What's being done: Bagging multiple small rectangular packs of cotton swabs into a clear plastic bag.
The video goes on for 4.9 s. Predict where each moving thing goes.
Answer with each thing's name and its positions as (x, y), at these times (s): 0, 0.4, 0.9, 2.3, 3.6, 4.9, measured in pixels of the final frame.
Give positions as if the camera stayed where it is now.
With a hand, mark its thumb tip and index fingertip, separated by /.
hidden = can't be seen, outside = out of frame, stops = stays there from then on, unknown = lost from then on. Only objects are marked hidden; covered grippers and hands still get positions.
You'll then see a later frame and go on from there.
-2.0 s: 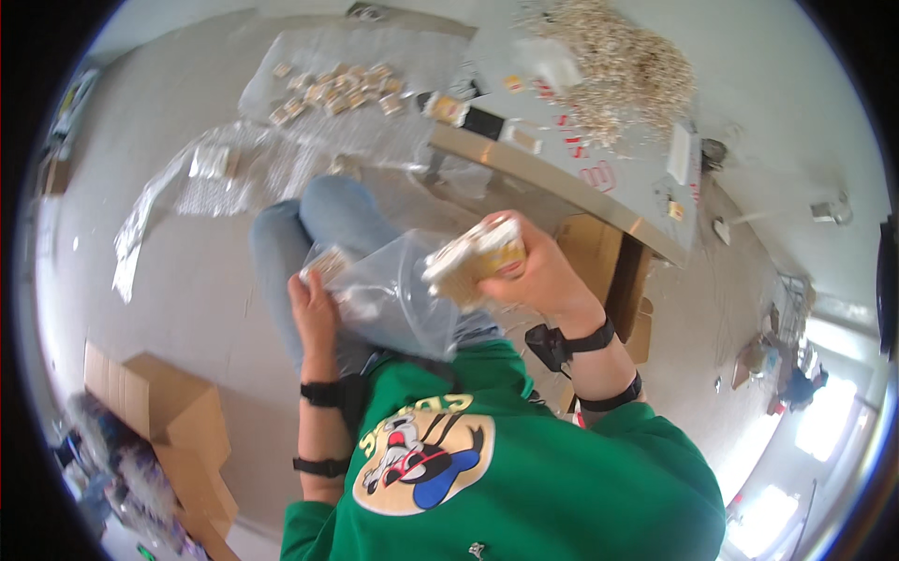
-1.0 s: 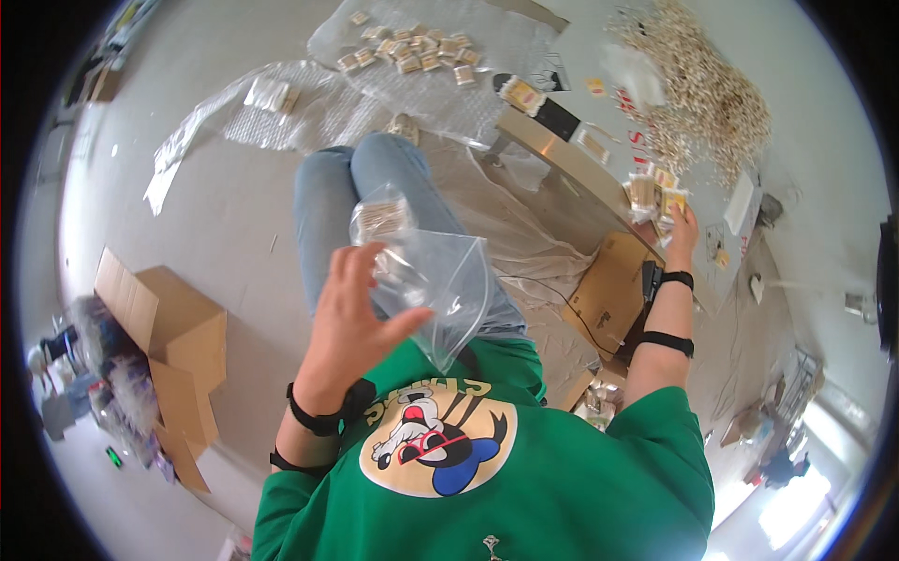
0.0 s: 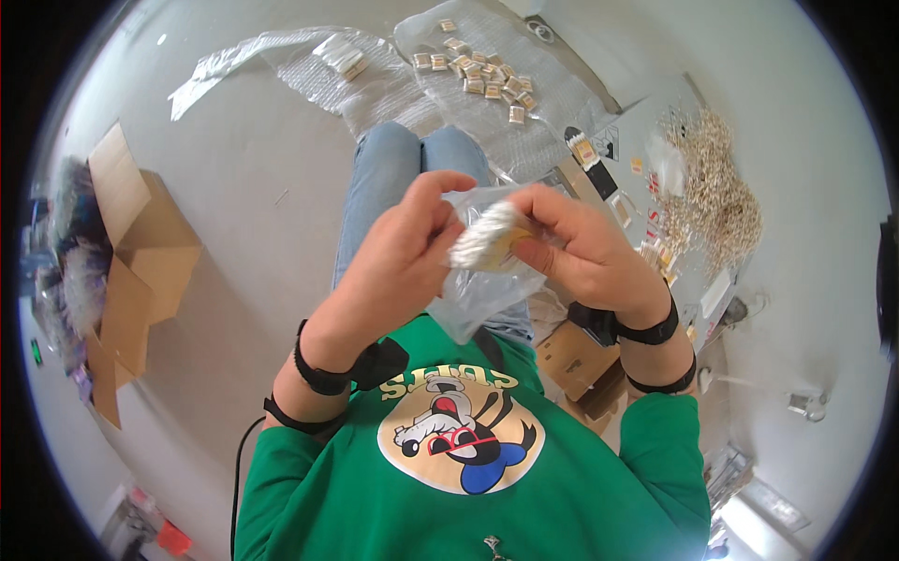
clear plastic zip bag: (489, 273) (458, 259) (440, 262) (498, 249) (550, 265) (486, 266)
cotton swab pack: (487, 238) (446, 272) (434, 259) hidden hidden hidden
cotton swab pack: hidden hidden hidden hidden (686, 248) (471, 247)
left hand: (464, 231)/(469, 196) (548, 321)/(561, 288) (525, 330)/(534, 280) (507, 316)/(542, 277) (482, 281)/(517, 221) (580, 343)/(590, 311)
right hand: (526, 253)/(499, 225) (476, 300)/(461, 270) (437, 274)/(434, 255) (470, 297)/(466, 289) (685, 257)/(688, 242) (490, 263)/(484, 235)

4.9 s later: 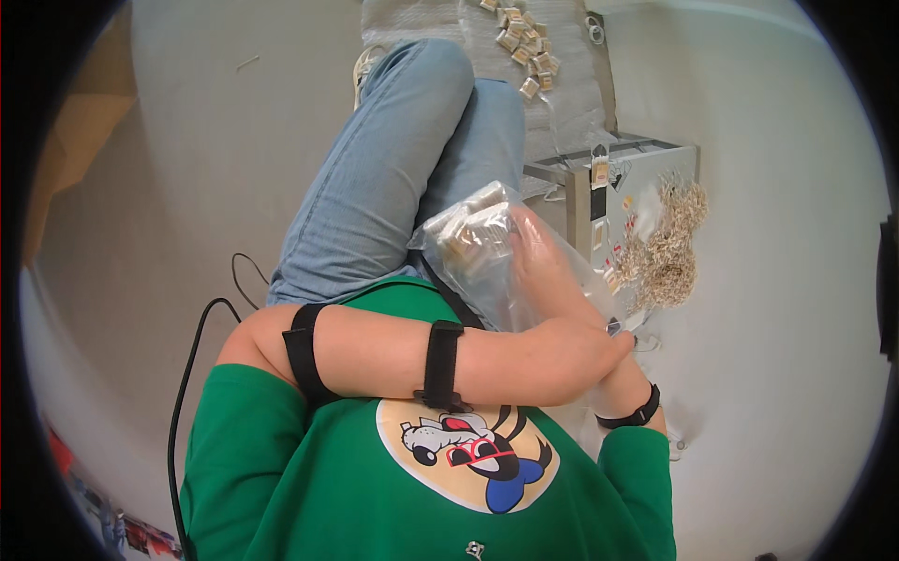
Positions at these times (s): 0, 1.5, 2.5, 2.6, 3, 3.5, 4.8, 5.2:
clear plastic zip bag: (508, 259) (526, 233) (600, 286) (603, 287) (561, 251) (504, 244) (583, 276) (590, 268)
cotton swab pack: (485, 224) (458, 216) hidden hidden hidden hidden hidden hidden
cotton swab pack: hidden hidden (594, 279) (602, 279) (617, 319) (460, 233) hidden hidden
cotton swab pack: hidden hidden hidden hidden hidden hidden (576, 297) (600, 308)
left hand: (582, 371)/(602, 348) (587, 319)/(620, 297) (564, 266)/(590, 231) (566, 265)/(595, 234) (600, 305)/(636, 279) (584, 332)/(601, 313) (547, 278)/(582, 248) (562, 287)/(603, 256)
right hand: (500, 251)/(503, 217) (483, 269)/(466, 241) (586, 285)/(597, 288) (596, 287)/(604, 290) (615, 336)/(627, 306) (483, 262)/(476, 227) (573, 300)/(579, 305) (600, 314)/(598, 312)

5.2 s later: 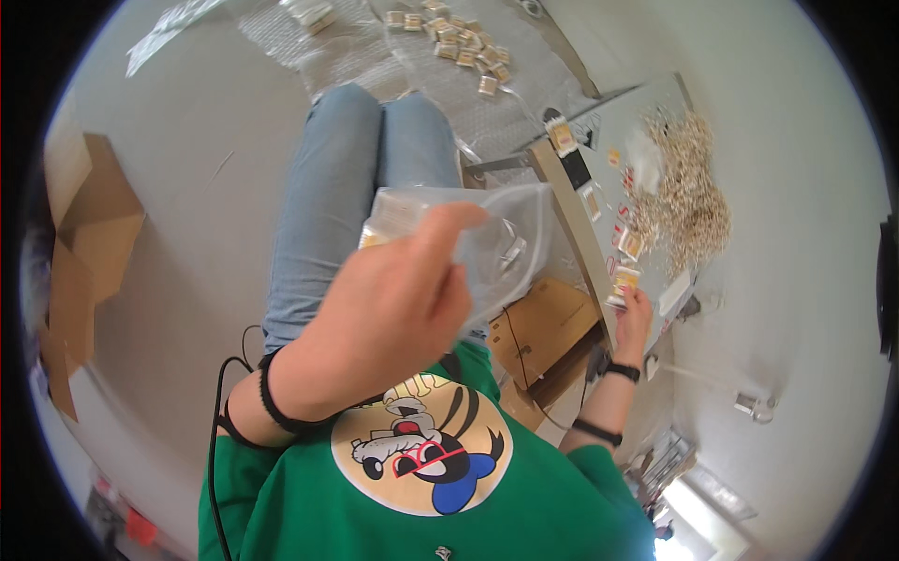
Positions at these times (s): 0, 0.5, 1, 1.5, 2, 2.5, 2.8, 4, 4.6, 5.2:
clear plastic zip bag: (471, 241) (427, 252) (423, 245) (417, 229) (467, 232) (472, 240) (447, 234) (401, 245) (464, 240) (474, 236)
cotton swab pack: (625, 282) (462, 264) (411, 218) hidden hidden hidden hidden hidden hidden hidden
cotton swab pack: hidden hidden hidden (625, 259) (628, 270) (629, 282) (653, 259) (346, 244) hidden hidden
left hand: (448, 273)/(476, 221) (522, 334)/(539, 290) (527, 347)/(536, 309) (432, 303)/(465, 282) (400, 266)/(439, 243) (409, 276)/(452, 200) (426, 304)/(453, 201) (484, 329)/(516, 246) (411, 291)/(471, 197) (425, 301)/(482, 197)
right hand: (626, 289)/(625, 286) (481, 275)/(467, 245) (439, 235)/(432, 205) (435, 267)/(412, 252) (625, 270)/(635, 270) (623, 280)/(627, 281) (649, 265)/(678, 241) (398, 260)/(397, 234) (624, 234)/(615, 233) (627, 235)/(619, 234)

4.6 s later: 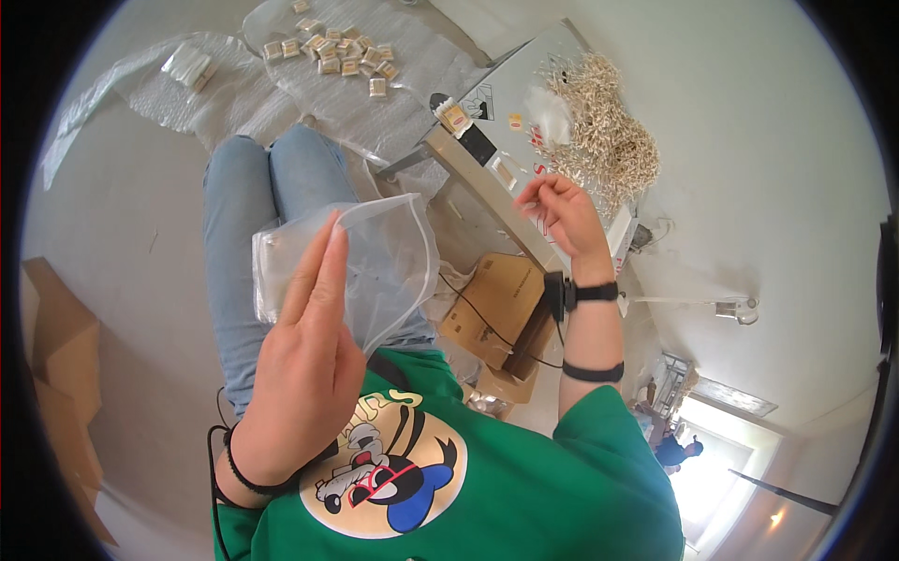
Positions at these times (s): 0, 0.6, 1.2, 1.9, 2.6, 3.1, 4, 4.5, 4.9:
clear plastic zip bag: (354, 269) (363, 262) (322, 268) (304, 270) (303, 267) (299, 216) (276, 109) (280, 133) (283, 129)
cotton swab pack: (552, 202) (547, 202) (514, 244) (323, 242) (311, 242) hidden hidden hidden hidden
left hand: (325, 332)/(343, 228) (341, 337)/(354, 224) (376, 342)/(379, 243) (402, 343)/(406, 262) (394, 337)/(400, 248) (360, 293)/(372, 201) (273, 126)/(278, 101) (292, 148)/(294, 168) (288, 140)/(300, 136)
right hand: (541, 199)/(531, 200) (555, 194)/(546, 195) (523, 245)/(510, 218) (307, 263)/(304, 241) (309, 281)/(306, 261) (284, 246)/(281, 203) (270, 135)/(279, 120) (266, 147)/(270, 132) (278, 140)/(282, 134)

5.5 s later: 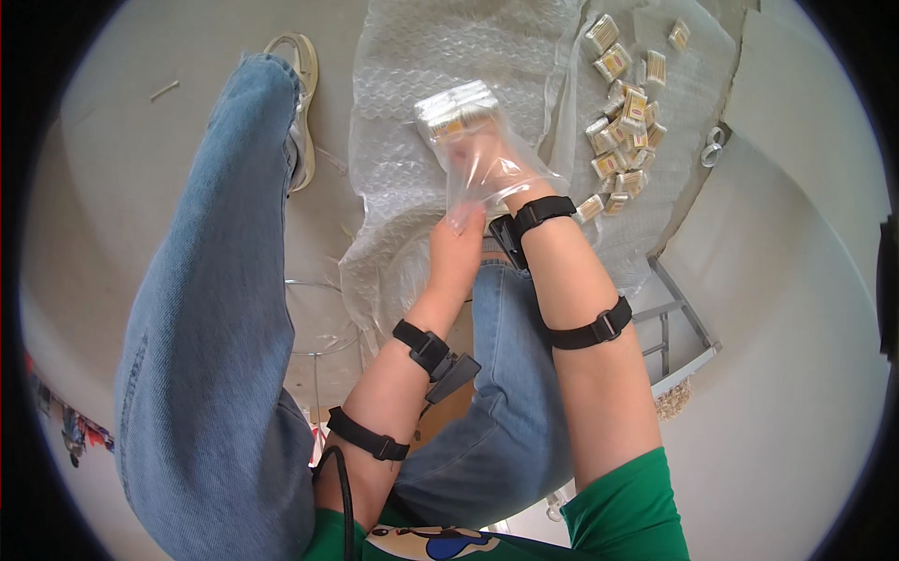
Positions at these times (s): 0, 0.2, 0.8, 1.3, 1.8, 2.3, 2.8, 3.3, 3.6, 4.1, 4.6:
clear plastic zip bag: (480, 151) (476, 150) (478, 157) (517, 168) (503, 176) (500, 159) (479, 152) (484, 159) stops
cotton swab pack: (607, 164) (607, 164) (607, 164) (613, 163) (603, 162) (546, 208) (465, 172) (458, 149) (456, 153) (450, 153) (467, 167)
left hand: (482, 206)/(487, 204) (480, 221)/(484, 220) (448, 192)/(417, 164) (486, 199)/(480, 202) (468, 196)/(459, 197) (490, 204)/(481, 222) (492, 218)/(479, 230) (492, 222)/(480, 230) (492, 221)/(480, 231) (492, 223)/(480, 232) (498, 229)/(485, 236)
right hand: (456, 154)/(454, 150) (455, 155)/(448, 150) (538, 219)/(523, 210) (605, 158)/(611, 170) (603, 158)/(602, 164) (559, 230)/(572, 207) (493, 185)/(494, 173) (450, 153)/(462, 129) (458, 161)/(460, 139) (465, 163)/(470, 150) (472, 174)/(473, 156)

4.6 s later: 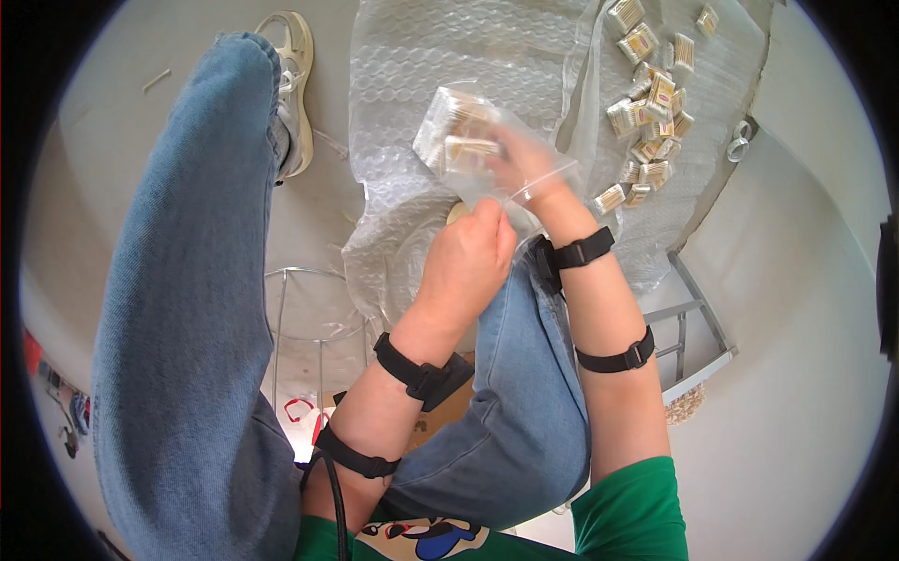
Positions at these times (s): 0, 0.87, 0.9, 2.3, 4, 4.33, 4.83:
clear plastic zip bag: (489, 147) (473, 147) (471, 150) (465, 150) (458, 139) stops
cotton swab pack: (610, 199) (610, 199) (610, 199) (461, 159) (436, 130) (460, 151) (459, 150)
left hand: (501, 221)/(487, 230) (488, 213)/(478, 227) (478, 213)/(469, 227) (470, 209)/(463, 204) (460, 212)/(448, 219) (438, 207)/(428, 219) (450, 203)/(437, 217)
right hand: (475, 160)/(477, 141) (436, 145)/(430, 142) (430, 148)/(423, 142) (493, 185)/(484, 162) (434, 139)/(430, 136) (601, 138)/(605, 115) (606, 170)/(620, 161)

